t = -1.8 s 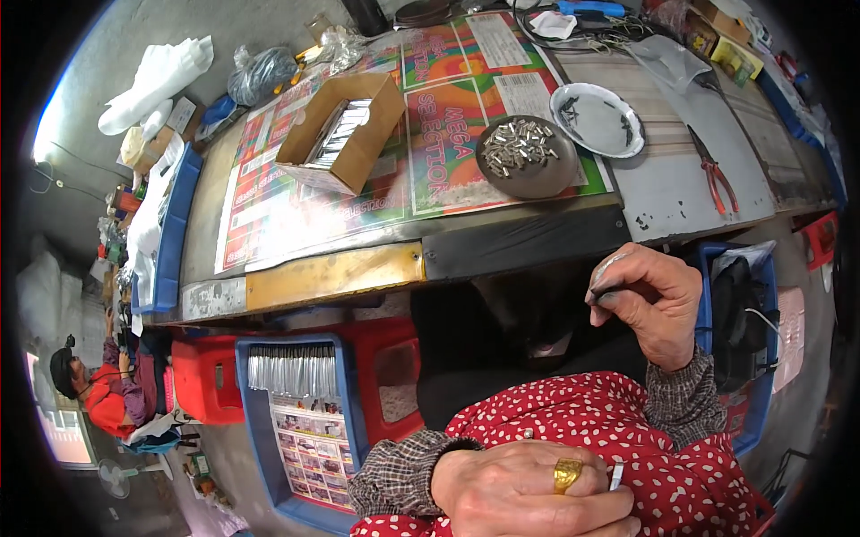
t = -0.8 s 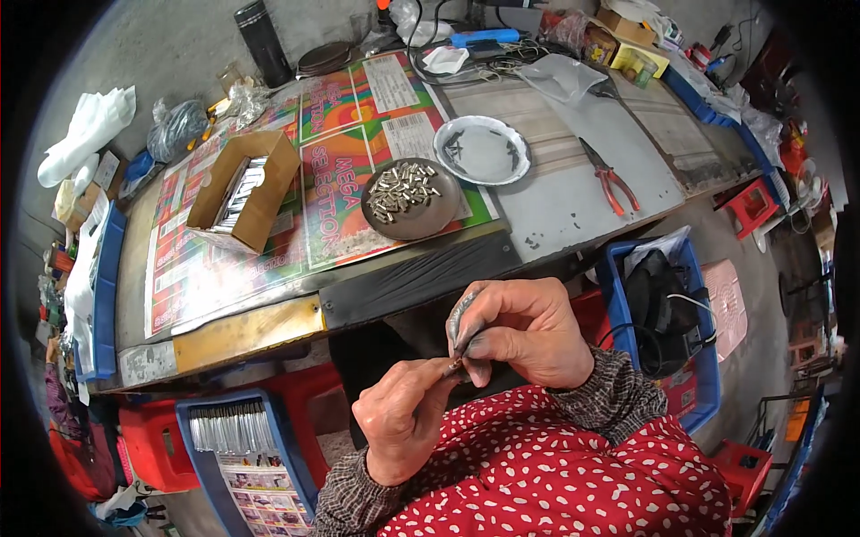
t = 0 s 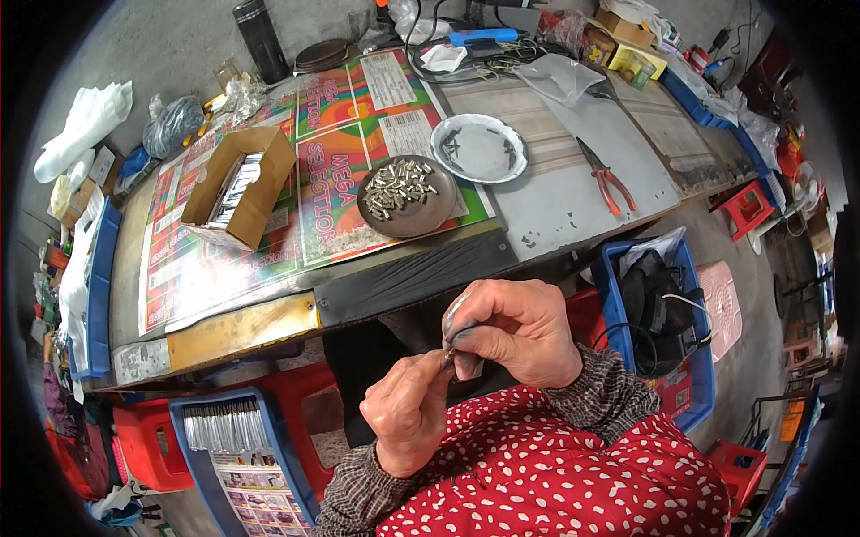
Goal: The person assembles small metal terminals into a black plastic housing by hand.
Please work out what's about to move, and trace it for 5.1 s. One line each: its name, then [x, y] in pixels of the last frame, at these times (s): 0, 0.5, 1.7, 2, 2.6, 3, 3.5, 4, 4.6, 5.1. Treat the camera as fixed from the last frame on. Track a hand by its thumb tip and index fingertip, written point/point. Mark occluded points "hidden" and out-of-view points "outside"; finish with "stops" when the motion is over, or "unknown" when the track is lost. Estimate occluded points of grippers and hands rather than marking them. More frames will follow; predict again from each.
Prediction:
slim white tube: [446, 361] [448, 356] [411, 332] [403, 332] [408, 337] [432, 343] [441, 349] [446, 350] hidden hidden
small black tip: [450, 348] [451, 342] [417, 313] [409, 314] [414, 319] [441, 326] [449, 334] hidden hidden hidden
small silver metal sleeve: hidden hidden hidden hidden [440, 217] [450, 310] [457, 322] [451, 337] hidden hidden
left hand: [444, 366]/[444, 354] [448, 361]/[451, 355] [412, 339]/[407, 330] [404, 340]/[399, 331] [408, 348]/[403, 339] [431, 357]/[427, 346] [435, 360]/[435, 348] [442, 360]/[442, 348] stops
right hand: [457, 339]/[455, 335] [458, 332]/[456, 328] [448, 203]/[452, 192] [441, 193]/[442, 182] [447, 224]/[443, 210] [457, 311]/[452, 302] [466, 327]/[456, 309] [460, 335]/[446, 319] [440, 335]/[452, 329] [442, 332]/[441, 325]

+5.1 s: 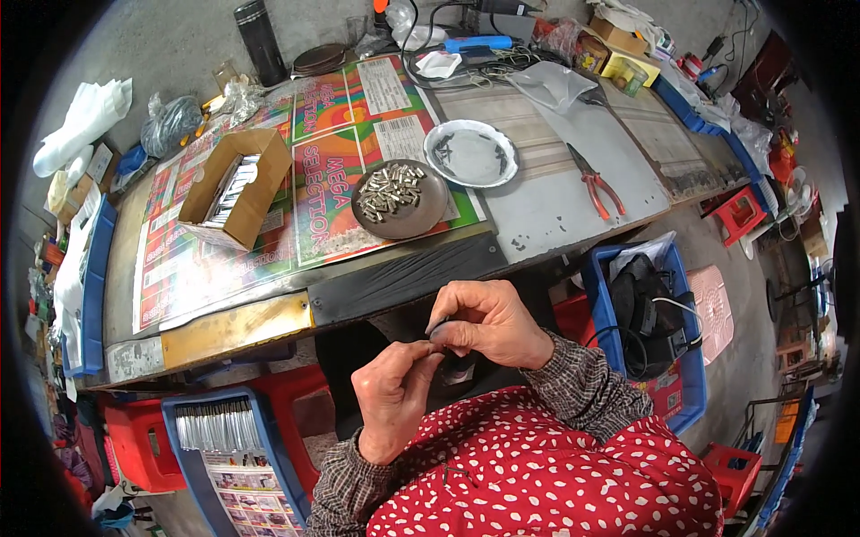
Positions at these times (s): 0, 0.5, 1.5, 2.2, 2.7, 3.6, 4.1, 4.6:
slim white tube: hidden hidden hidden hidden [423, 348] [425, 350] [322, 377] hidden
small silver metal sleeve: hidden hidden hidden hidden hidden [431, 335] [328, 366] hidden
left hand: [435, 357]/[429, 349] [432, 357]/[426, 350] [435, 352]/[425, 351] [439, 368]/[427, 364] [427, 356]/[414, 354] [428, 361]/[415, 359] [319, 391]/[313, 385] [217, 432]/[213, 430]
right hand: [433, 331]/[432, 325] [431, 332]/[438, 328] [431, 332]/[440, 328] [427, 344]/[444, 338] [425, 330]/[425, 319] [438, 325]/[440, 320] [471, 289]/[473, 289] [454, 287]/[459, 286]

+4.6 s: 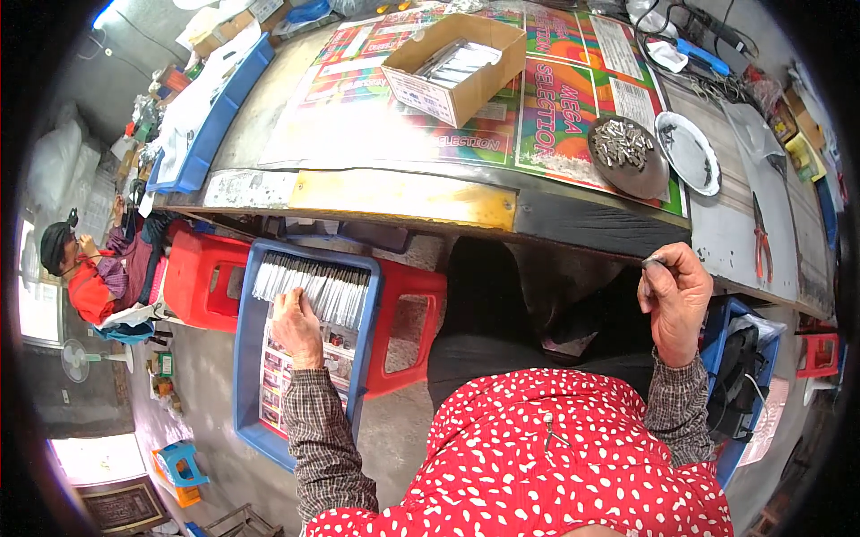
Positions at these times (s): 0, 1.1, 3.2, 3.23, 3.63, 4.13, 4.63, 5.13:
slim white tube: hidden hidden [527, 102] [531, 115] [598, 245] [644, 452] [664, 439] [666, 446]
small black tip: hidden hidden hidden hidden [696, 160] [716, 217] [702, 245] [680, 272]
left hand: [303, 294]/[300, 290] [399, 72]/[399, 72] [510, 112]/[513, 100] [519, 128]/[523, 115] [586, 249]/[595, 230] [633, 416]/[664, 401] [636, 501]/[677, 486] [648, 510]/[676, 490]
right hand: [649, 263]/[651, 264] [651, 230]/[652, 233] [694, 157]/[698, 158] [691, 159]/[696, 159] [696, 168]/[699, 161] [711, 224]/[716, 211] [703, 253]/[702, 237] [685, 271]/[685, 270]

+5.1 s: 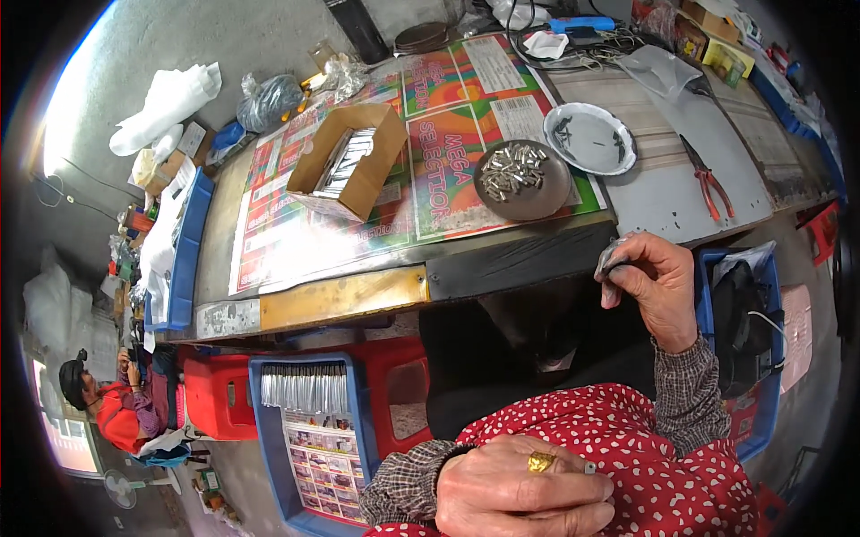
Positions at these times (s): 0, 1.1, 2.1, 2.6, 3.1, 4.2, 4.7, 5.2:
slim white tube: [590, 469] [596, 470] [558, 363] [557, 350] [556, 345] [528, 318] [499, 314] [501, 313]
small black tip: [606, 270] [597, 289] [575, 344] [575, 335] [574, 332] [542, 299] [510, 296] [513, 295]
left hand: [585, 531]/[608, 511] [612, 530]/[620, 523] [548, 373]/[552, 356] [547, 362]/[548, 349] [545, 358]/[545, 347] [524, 332]/[521, 324] [497, 322]/[491, 316] [498, 323]/[494, 316]
right hand: [610, 267]/[612, 265] [600, 291]/[598, 283] [588, 339]/[578, 326] [586, 330]/[580, 320] [581, 323]/[577, 317] [562, 279]/[558, 268] [548, 193]/[541, 177] [546, 189]/[550, 174]

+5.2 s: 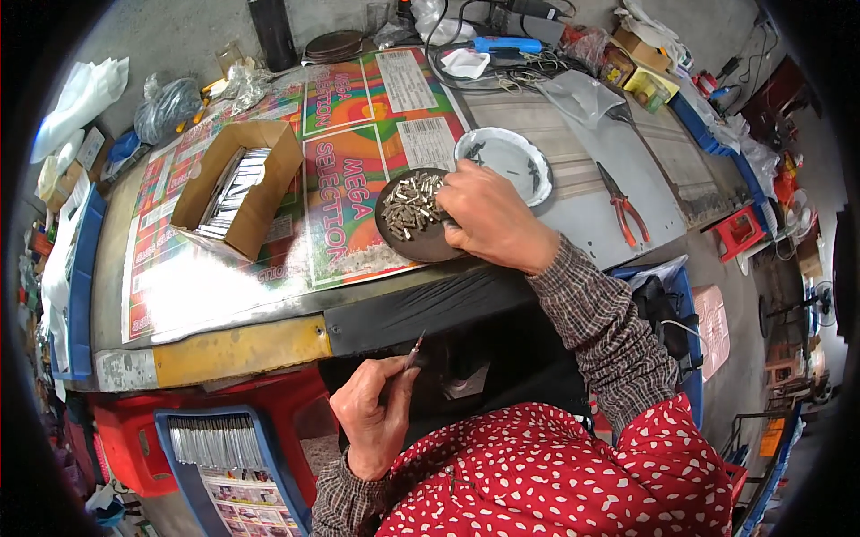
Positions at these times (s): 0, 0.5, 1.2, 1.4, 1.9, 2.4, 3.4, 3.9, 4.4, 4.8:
slim white tube: [410, 360] [431, 369] [450, 379] [458, 383] [464, 389] hidden hidden hidden hidden hidden
small black tip: [421, 340] [444, 348] [464, 366] hidden hidden hidden hidden hidden hidden hidden
small silver metal sleeve: hidden [462, 334] [482, 362] [475, 373] [474, 380] hidden hidden hidden hidden hidden
left hand: [407, 370]/[403, 364] [429, 383]/[422, 376] [442, 390]/[440, 384] [446, 389]/[443, 385] [458, 400]/[451, 392] [451, 391]/[445, 388] [447, 382]/[440, 380] [452, 377]/[446, 378] [448, 377]/[442, 378] [454, 378]/[449, 379]
right hand: [452, 223]/[457, 207] [478, 338]/[468, 324] [488, 367]/[483, 355] [486, 377]/[479, 363] [479, 391]/[476, 370] [464, 375]/[472, 366] [456, 364]/[468, 360] [460, 362]/[475, 359] [454, 360]/[471, 355] [460, 369]/[473, 362]

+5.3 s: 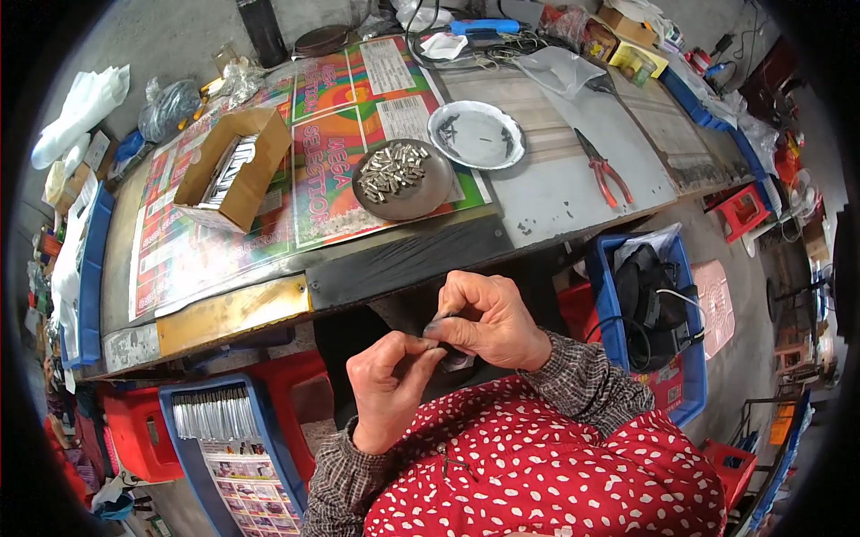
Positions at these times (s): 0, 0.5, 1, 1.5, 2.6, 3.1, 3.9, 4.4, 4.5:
left hand: [440, 354]/[430, 351] [433, 347]/[421, 348] [427, 343]/[414, 343] [427, 345]/[416, 344] [240, 420]/[236, 418] [256, 419]/[251, 416] [184, 310]/[182, 307] [220, 170]/[221, 174] [228, 168]/[231, 167]
right hand: [428, 329]/[451, 325] [426, 326]/[442, 323] [425, 317]/[428, 309] [441, 309]/[442, 305] [459, 281]/[461, 280] [450, 284]/[453, 283] [452, 243]/[457, 243] stops

